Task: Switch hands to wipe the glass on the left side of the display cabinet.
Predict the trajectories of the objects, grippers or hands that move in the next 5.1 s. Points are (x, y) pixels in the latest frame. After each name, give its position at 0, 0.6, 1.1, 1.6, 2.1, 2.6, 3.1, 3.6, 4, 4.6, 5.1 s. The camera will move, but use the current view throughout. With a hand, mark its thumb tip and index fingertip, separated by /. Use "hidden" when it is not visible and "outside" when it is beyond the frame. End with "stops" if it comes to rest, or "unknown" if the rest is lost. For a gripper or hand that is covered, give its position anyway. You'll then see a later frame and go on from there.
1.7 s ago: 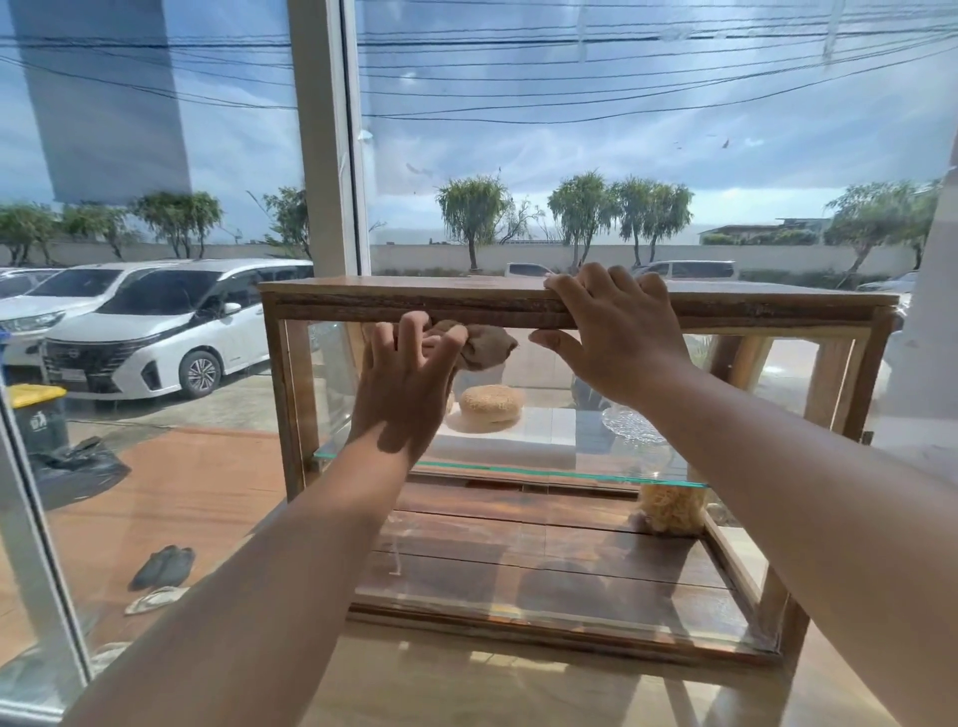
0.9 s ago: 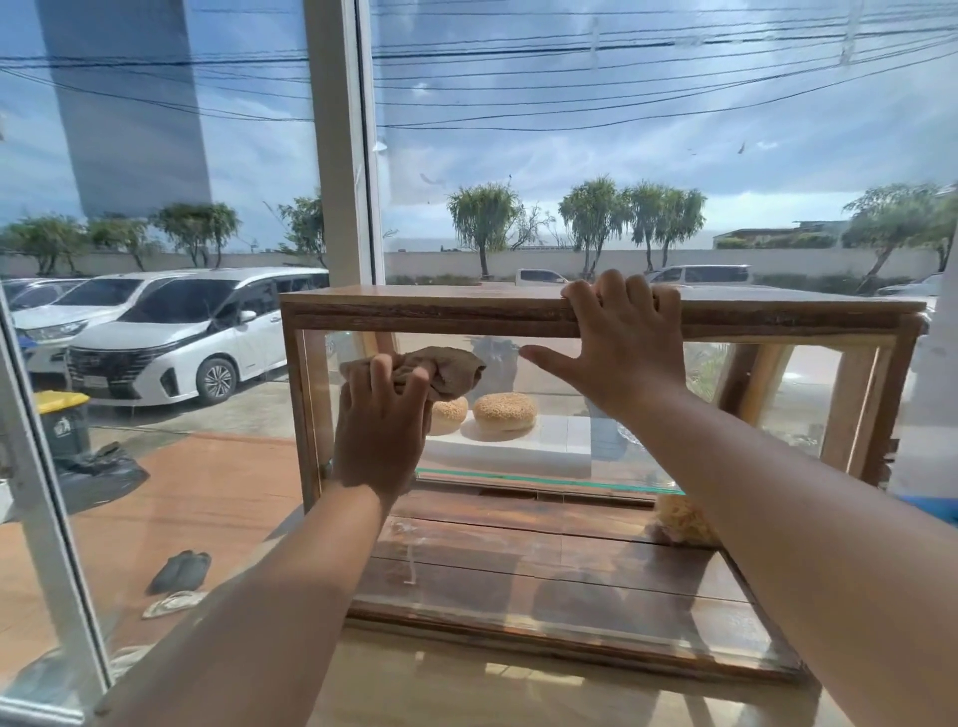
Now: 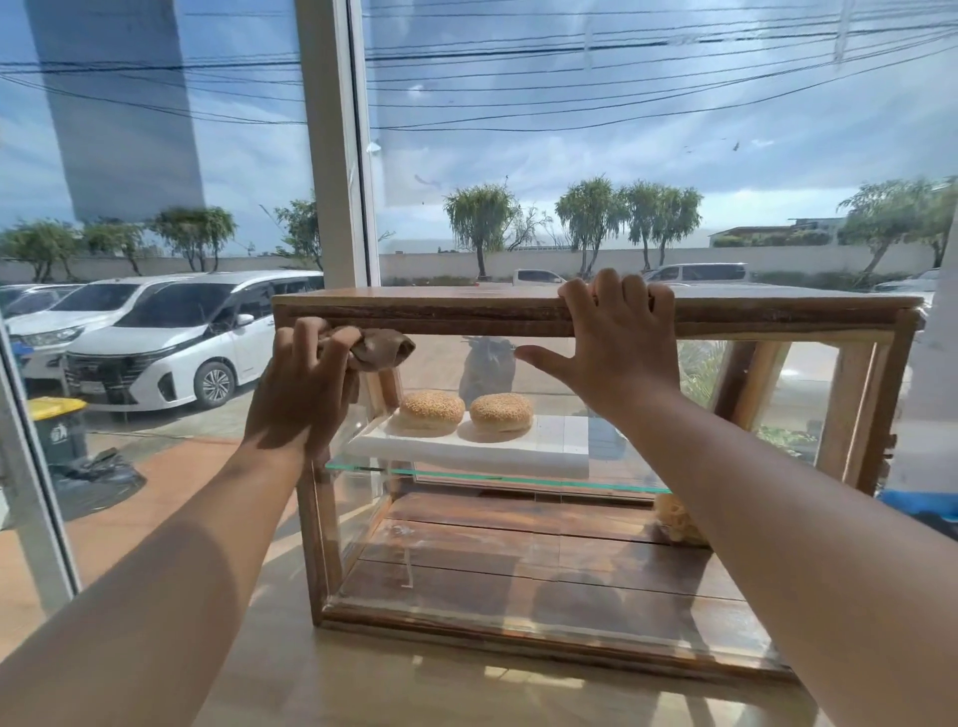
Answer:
beige cleaning cloth: (368, 349) (362, 370) (361, 383) (361, 384) (367, 400) (404, 455) (411, 449) (421, 437) (454, 359) (506, 454) (538, 496)
left hand: (346, 368)/(344, 337) (335, 409)/(351, 373) (344, 421)/(355, 394) (340, 412)/(348, 384) (342, 430)/(351, 401) (379, 481)/(393, 442) (385, 474)/(398, 434) (393, 462)/(410, 426) (418, 380)/(432, 355) (483, 474)/(503, 440) (516, 508)/(519, 476)

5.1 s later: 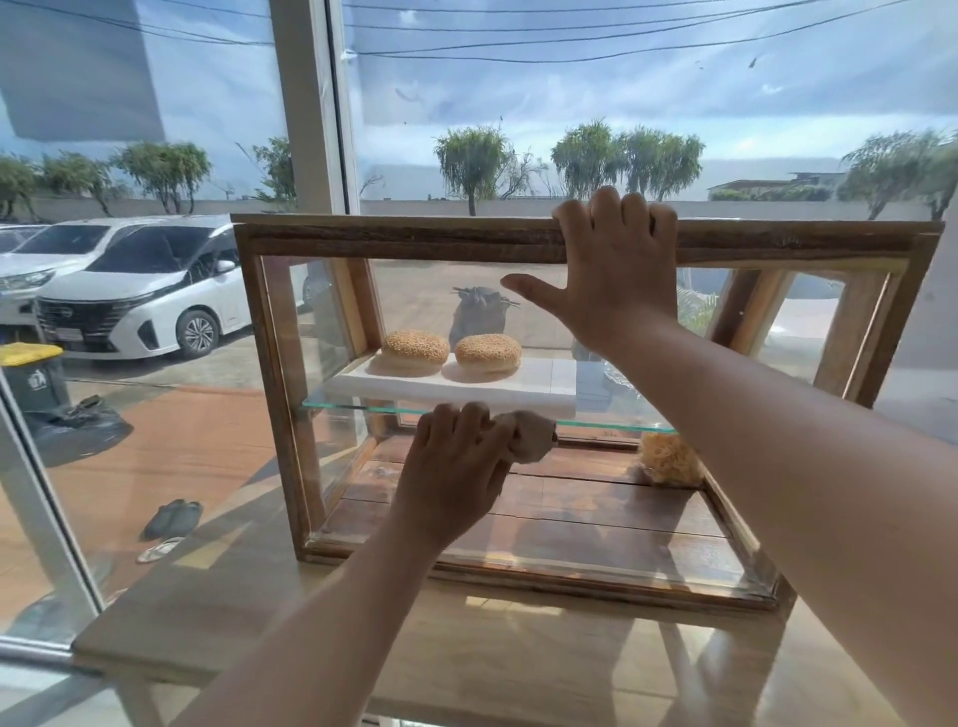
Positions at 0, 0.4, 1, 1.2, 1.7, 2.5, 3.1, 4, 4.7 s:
beige cleaning cloth: (522, 435) (509, 486) (514, 495) (505, 395) (501, 421) (501, 492) (491, 544) (397, 426) (408, 500)
left hand: (500, 447)/(504, 414) (483, 495)/(501, 476) (481, 483)/(503, 475) (476, 410)/(495, 381) (475, 431)/(494, 407) (463, 510)/(491, 486) (471, 567)/(496, 549) (357, 453)/(385, 421) (386, 533)/(401, 500)

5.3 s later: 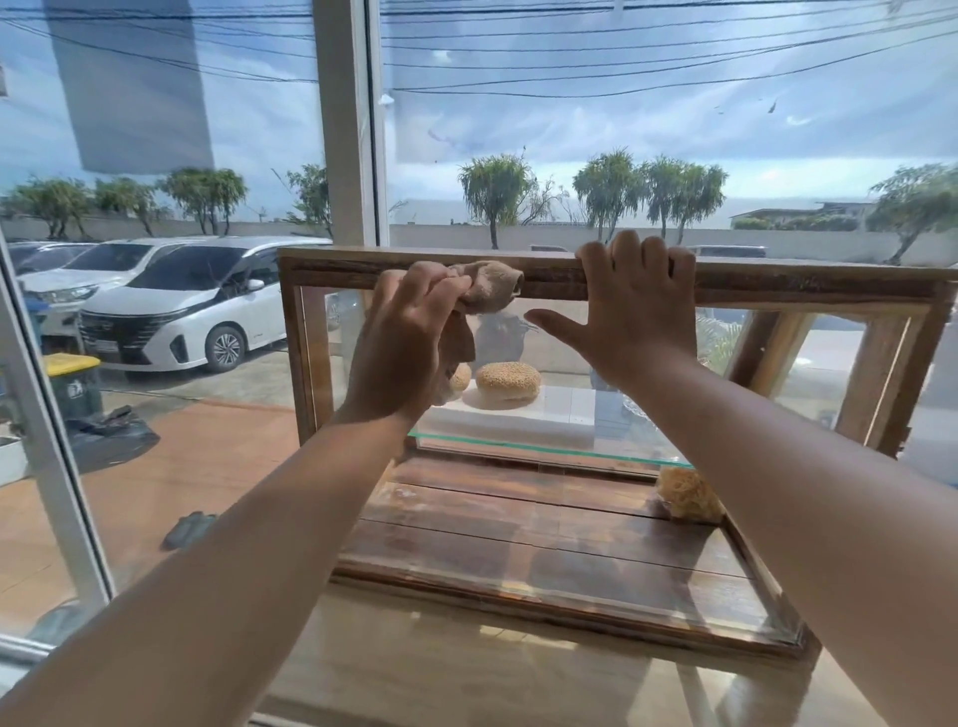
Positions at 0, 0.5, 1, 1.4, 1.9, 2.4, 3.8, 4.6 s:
beige cleaning cloth: (476, 291) (490, 572) (482, 345) (518, 335) (513, 596) (454, 370) (411, 406) (381, 464)
left hand: (438, 313)/(448, 286) (477, 588)/(484, 580) (457, 357)/(464, 328) (495, 348)/(497, 333) (510, 617)/(511, 597) (428, 383)/(435, 348) (381, 425)/(394, 396) (366, 478)/(370, 456)
right hand: (534, 309)/(596, 266) (533, 307)/(597, 265) (542, 300)/(598, 266) (561, 303)/(587, 254) (553, 304)/(591, 258) (538, 321)/(593, 263) stops

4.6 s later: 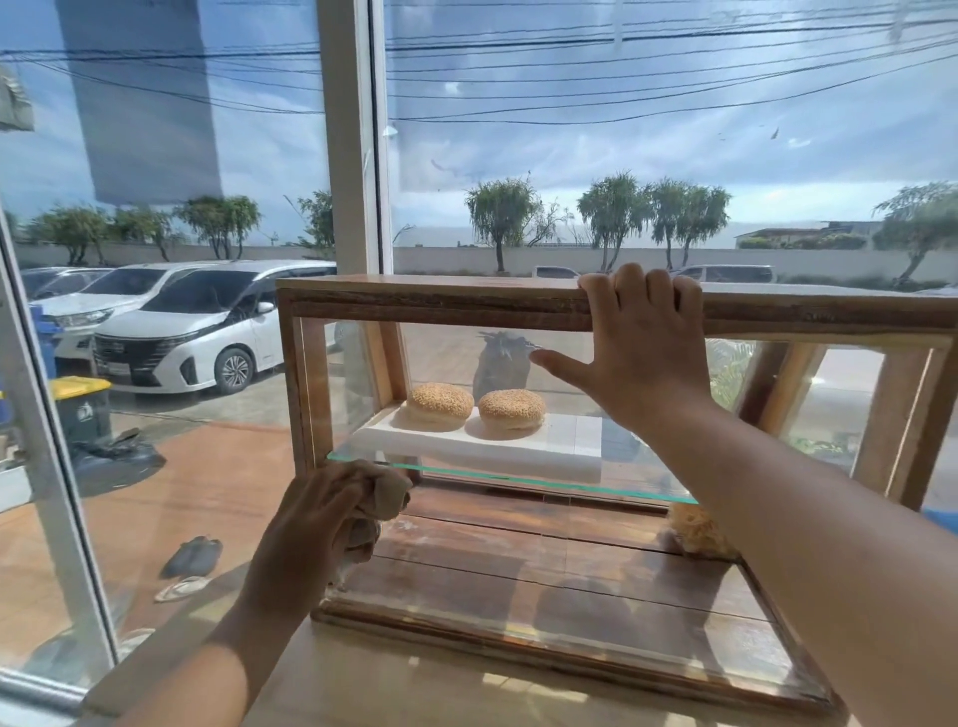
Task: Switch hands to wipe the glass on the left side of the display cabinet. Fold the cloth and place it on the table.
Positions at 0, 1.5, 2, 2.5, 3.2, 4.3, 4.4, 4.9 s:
beige cleaning cloth: (379, 499) (423, 462) (420, 630) (485, 380) (508, 498) (547, 714) (545, 714) (531, 716)
left hand: (363, 514)/(368, 490) (401, 474)/(408, 444) (405, 623)/(416, 637) (450, 383)/(468, 349) (493, 540)/(502, 490) (562, 692)/(553, 629) (536, 645)/(525, 618) (522, 659)/(483, 636)
right hand: (538, 349)/(600, 294) (540, 350)/(598, 293) (539, 349)/(601, 295) (541, 349)/(595, 290) (551, 339)/(589, 285) (597, 403)/(612, 330) (623, 458)/(633, 423) (578, 703)/(597, 714)

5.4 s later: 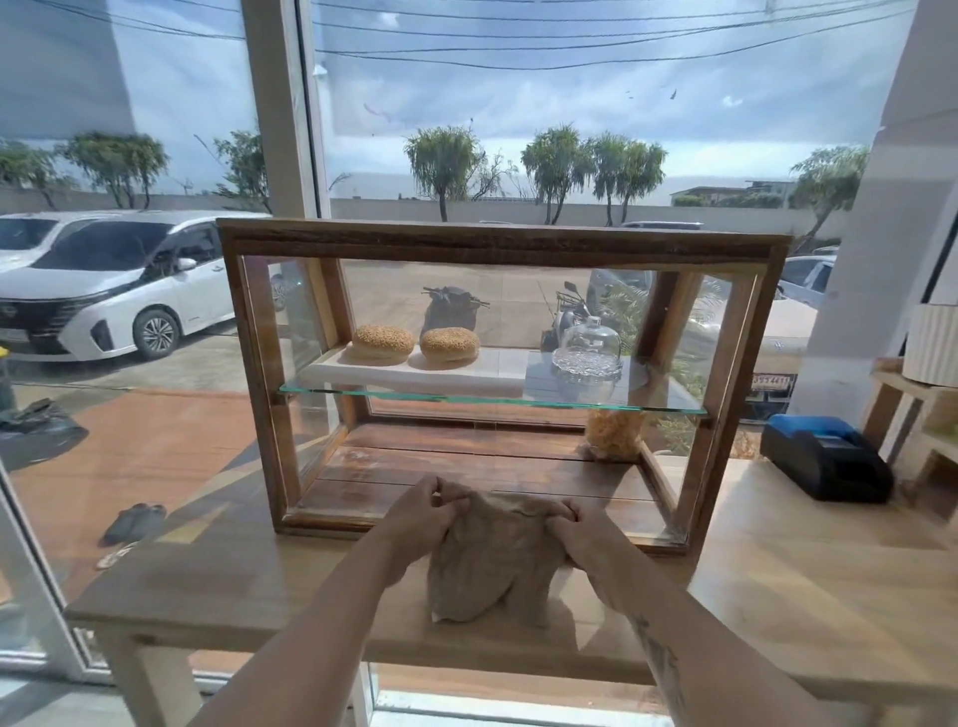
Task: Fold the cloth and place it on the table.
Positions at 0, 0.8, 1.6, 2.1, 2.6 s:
beige cleaning cloth: (495, 555) (504, 607) (549, 604) (765, 622) (767, 601)
left hand: (469, 499)/(463, 501) (506, 585)/(481, 548) (519, 574)/(508, 560) (719, 593)/(694, 573) (790, 665)/(756, 613)
right hand: (548, 526)/(537, 517) (514, 570)/(514, 555) (581, 556)/(605, 558) (792, 578)/(817, 590) (783, 582)/(778, 562)

